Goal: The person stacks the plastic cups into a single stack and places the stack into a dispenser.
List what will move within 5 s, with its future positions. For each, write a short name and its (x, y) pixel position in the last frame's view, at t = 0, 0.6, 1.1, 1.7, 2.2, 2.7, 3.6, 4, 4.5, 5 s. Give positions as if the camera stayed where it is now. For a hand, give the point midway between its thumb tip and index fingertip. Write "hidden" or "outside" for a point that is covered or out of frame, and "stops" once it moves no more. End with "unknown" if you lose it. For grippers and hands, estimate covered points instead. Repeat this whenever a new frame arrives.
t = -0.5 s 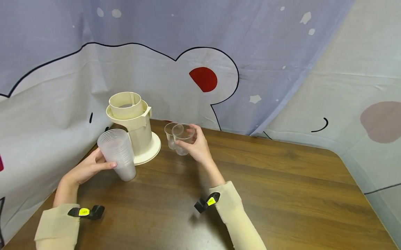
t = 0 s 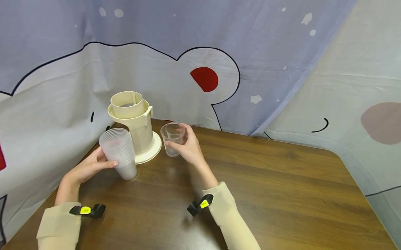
clear plastic cup: (173, 139) (164, 135) (157, 129) (147, 120) (137, 116) (127, 118) (118, 124) (118, 127) (118, 137) (117, 142)
right hand: (173, 133) (164, 128) (158, 123) (150, 114) (141, 111) (133, 114) (124, 120) (123, 121) (121, 126) (120, 131)

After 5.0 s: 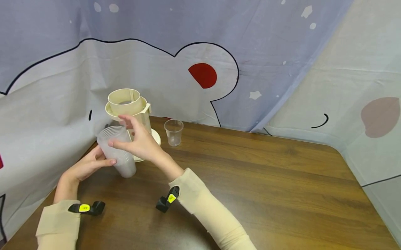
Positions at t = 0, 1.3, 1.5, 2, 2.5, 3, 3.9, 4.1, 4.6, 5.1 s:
clear plastic cup: (174, 133) (174, 133) (174, 133) (174, 133) (173, 132) (173, 133) (172, 133) (173, 130) (173, 125) (169, 121)
right hand: (117, 129) (147, 130) (155, 127) (177, 124) (177, 129) (175, 128) (172, 129) (173, 126) (172, 120) (168, 115)

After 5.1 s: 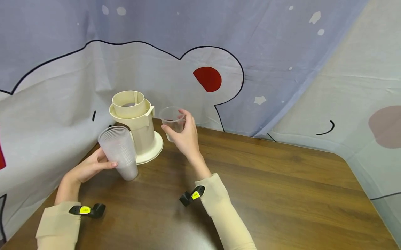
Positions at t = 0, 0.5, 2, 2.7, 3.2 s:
clear plastic cup: (172, 124) (163, 122) (122, 113) (114, 128) (112, 134)
right hand: (172, 118) (162, 116) (127, 110) (118, 121) (118, 127)

